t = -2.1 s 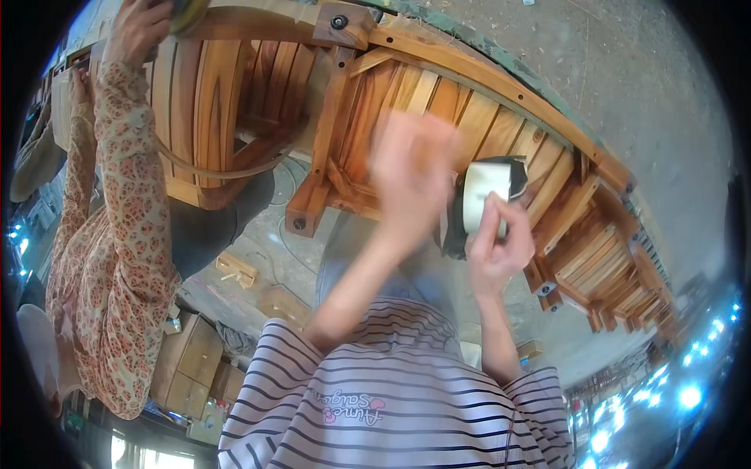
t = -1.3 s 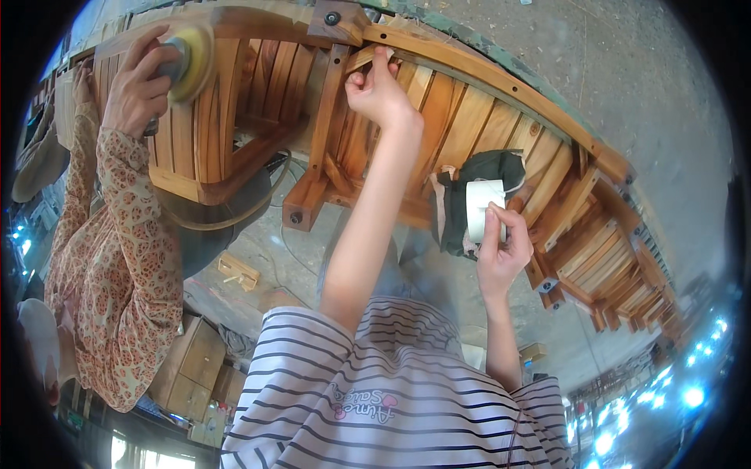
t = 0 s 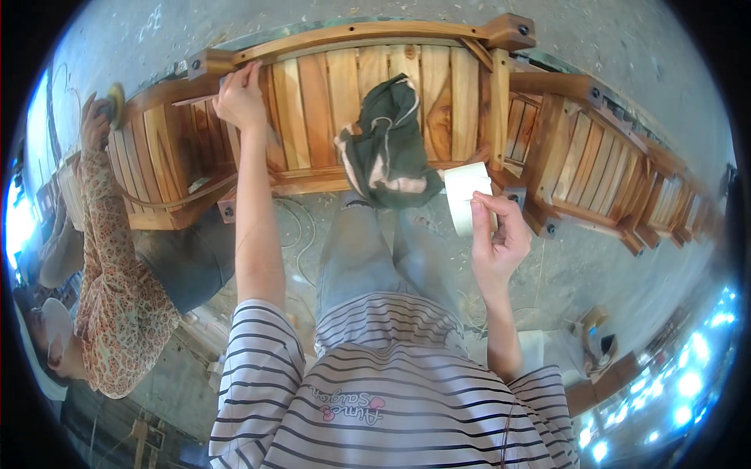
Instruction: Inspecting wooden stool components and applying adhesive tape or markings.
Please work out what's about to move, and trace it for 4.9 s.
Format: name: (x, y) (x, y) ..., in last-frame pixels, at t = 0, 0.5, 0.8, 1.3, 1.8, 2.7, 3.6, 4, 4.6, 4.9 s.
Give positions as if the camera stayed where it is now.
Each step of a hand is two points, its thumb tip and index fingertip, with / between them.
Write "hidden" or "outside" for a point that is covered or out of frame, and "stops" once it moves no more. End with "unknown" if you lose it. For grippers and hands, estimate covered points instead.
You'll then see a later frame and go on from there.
roll of masking tape: (467, 196) (552, 205) (569, 175) (538, 145) (522, 143) (515, 142) hidden hidden (466, 185) (453, 165)
dark green cloth: (387, 147) (387, 147) (387, 147) (387, 147) (387, 147) (374, 30) (376, 190) (235, 176) (232, 184) (239, 167)
slatted wooden stool: (361, 108) (361, 108) (361, 108) (361, 108) (361, 108) (366, 121) (373, 167) (368, 180) (375, 165) (375, 135)
left hand: (260, 64)/(250, 68) (339, 94)/(334, 77) (436, 173)/(445, 119) (429, 114)/(452, 85) (441, 70)/(470, 41) outside (340, 182)/(347, 162) (202, 190)/(198, 167) (220, 182)/(228, 182) (240, 163)/(237, 164)
right hand: (474, 203)/(477, 197) (555, 223)/(564, 205) (579, 184)/(585, 169) (542, 153)/(544, 138) (523, 152)/(526, 141) (511, 149)/(513, 136) (506, 235)/(511, 225) (506, 203)/(496, 194) (489, 177)/(483, 173) (485, 148)/(471, 150)

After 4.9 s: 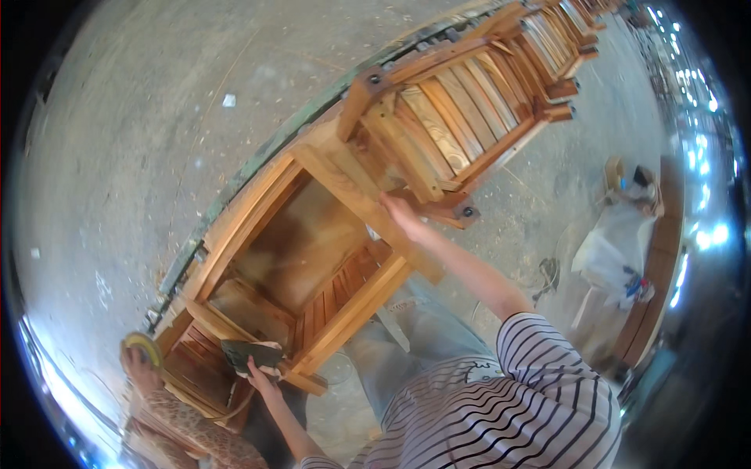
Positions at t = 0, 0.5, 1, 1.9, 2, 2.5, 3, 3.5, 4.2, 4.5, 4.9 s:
roll of masking tape: (374, 230) hidden hidden (582, 120) (590, 98) (573, 82) hidden hidden (632, 131) (630, 116) (630, 69)
dark green cloth: (252, 356) (245, 339) (334, 297) (453, 205) (464, 182) (453, 187) (466, 177) (493, 164) (552, 102) (559, 84) (583, 69)
slatted wooden stool: (307, 264) (307, 271) (320, 270) (333, 282) (333, 282) (344, 261) (359, 243) (381, 216) (499, 91) stops
slatted wooden stool: (440, 123) (440, 123) (440, 123) (440, 123) (440, 123) (440, 123) (440, 123) (440, 123) (524, 66) (555, 44) (555, 44)
slatted wooden stool: (546, 47) (546, 47) (546, 47) (546, 47) (563, 43) (551, 42) (549, 37) (560, 36) (594, 20) stops
left hand: (248, 356)/(248, 356) (248, 352)/(228, 354) (332, 329)/(287, 306) (455, 239)/(439, 215) (463, 209)/(460, 184) (443, 209)/(453, 187) (455, 198)/(461, 179) (490, 184)/(481, 171) (565, 114)/(565, 98) (573, 98)/(578, 81) (590, 80)/(587, 64)
right hand: (380, 195)/(375, 205) (363, 204)/(365, 206) (368, 211)/(362, 212) (580, 124)/(587, 116) (578, 94)/(584, 85) (555, 66)/(561, 68) (565, 55)/(571, 58) (581, 48)/(584, 48) (642, 136)/(642, 133) (640, 120)/(639, 116) (640, 75)/(639, 70)

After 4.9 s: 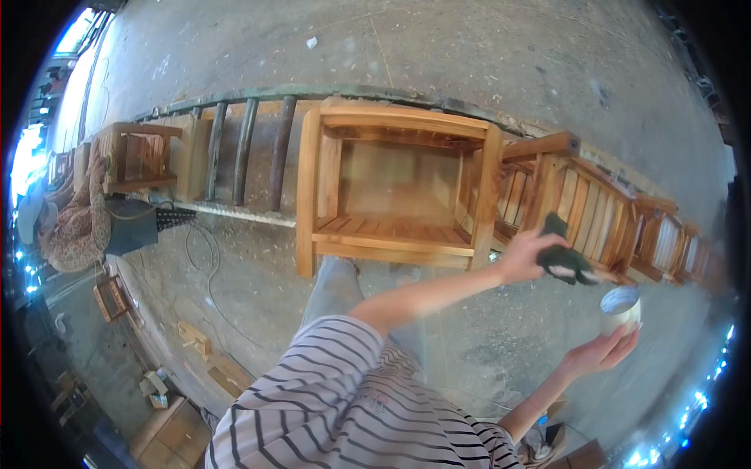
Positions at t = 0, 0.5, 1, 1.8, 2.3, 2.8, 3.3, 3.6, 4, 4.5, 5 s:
roll of masking tape: (621, 310) (471, 227) (464, 231) (457, 223) (536, 295) (590, 317) (586, 285) (554, 252) (486, 215) (450, 187) (446, 171)
dark green cloth: (563, 254) (353, 152) (328, 179) (486, 134) (496, 261) (526, 191) (607, 222) stops
left hand: (548, 266)/(563, 245) (369, 164)/(359, 142) (325, 169)/(342, 180) (502, 137)/(508, 116) (501, 291)/(514, 276) (559, 236)/(557, 210) (589, 244)/(589, 239) (551, 261)/(559, 246) (484, 227)/(486, 219) (445, 189)/(443, 185) (439, 171)/(435, 167)
right hand: (625, 330)/(635, 325) (466, 237)/(467, 228) (459, 239)/(458, 231) (455, 233)/(453, 224) (550, 306)/(547, 303) (596, 340)/(605, 329) (582, 305)/(600, 289) (549, 273)/(568, 246) (486, 233)/(490, 212) (449, 197)/(451, 201) (443, 182)/(445, 183)

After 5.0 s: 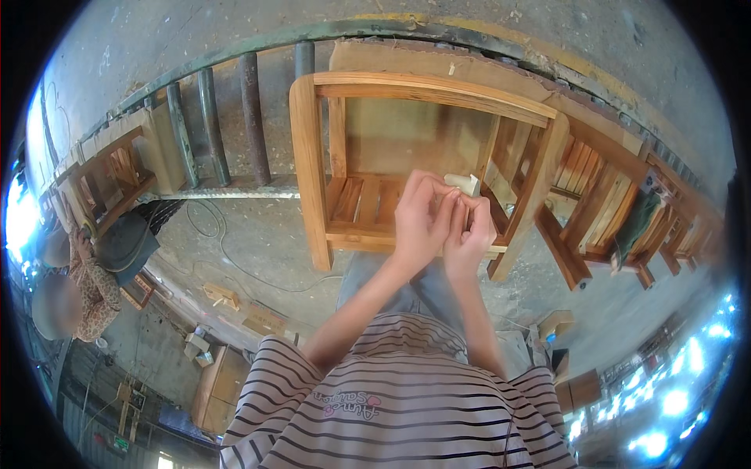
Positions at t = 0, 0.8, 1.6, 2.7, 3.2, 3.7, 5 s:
roll of masking tape: (461, 190) (454, 208) (469, 231) (458, 294) (439, 316) (435, 318) (459, 311)
left hand: (452, 195)/(447, 192) (456, 189)/(453, 185) (389, 71)/(377, 70) (455, 295)/(464, 273) (439, 315)/(438, 313) (431, 310)/(432, 307) (335, 248)/(325, 241)
right hand: (456, 201)/(460, 204) (456, 202)/(459, 204) (474, 232)/(474, 232) (457, 301)/(474, 270) (442, 318)/(445, 299) (438, 308)/(439, 307) (460, 305)/(460, 305)

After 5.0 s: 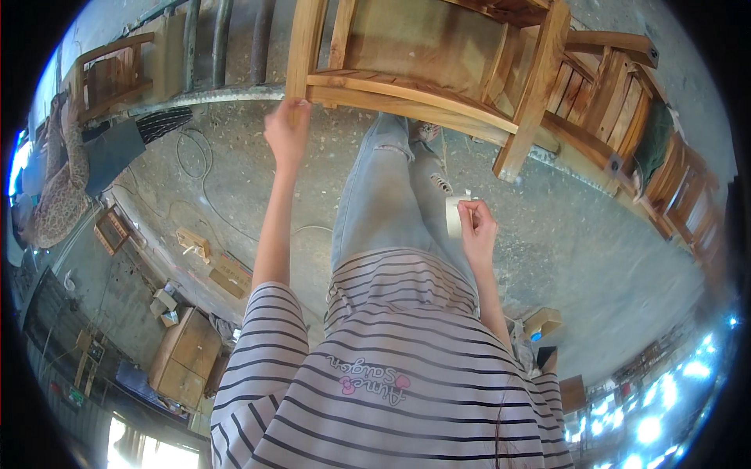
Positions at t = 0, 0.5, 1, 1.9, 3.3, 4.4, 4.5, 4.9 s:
roll of masking tape: (459, 216) (465, 211) (490, 188) hidden (410, 125) (458, 104) (471, 106) (503, 119)
left hand: (316, 105)/(307, 103) (318, 96)/(311, 96) (315, 89)/(288, 98) unknown
right hand: (461, 206)/(460, 208) (468, 202)/(467, 203) (489, 206)/(496, 187) unknown

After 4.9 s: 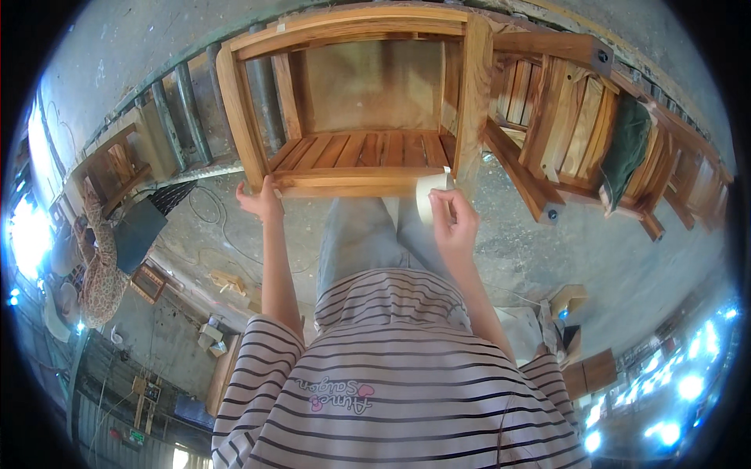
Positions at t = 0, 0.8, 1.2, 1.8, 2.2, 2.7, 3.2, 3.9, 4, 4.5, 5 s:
roll of masking tape: (433, 197) (333, 113) (261, 123) (328, 171) (398, 149) (488, 114) (547, 204) (456, 276) (452, 282) (460, 281) (484, 305)
slatted wooden stool: (356, 108) (358, 106) (329, 111) (274, 154) (315, 151) (326, 136) (315, 166) stops
left hand: (267, 175)/(247, 179) (289, 170)/(265, 174) (280, 180)/(271, 164) (231, 186)/(243, 179) (228, 212)/(247, 202) outside (476, 255)/(471, 228) (448, 292)/(453, 285) (446, 292)/(448, 291) (455, 294)/(453, 297) (482, 325)/(482, 331)
right hand: (434, 199)/(434, 200) (318, 102)/(332, 99) (267, 91)/(273, 104) (378, 103)/(343, 136) (444, 93)/(413, 115) (507, 112)/(515, 94) (563, 230)/(591, 199) (457, 295)/(484, 253) (454, 297)/(472, 263) (465, 285)/(465, 288) (482, 315)/(485, 314)

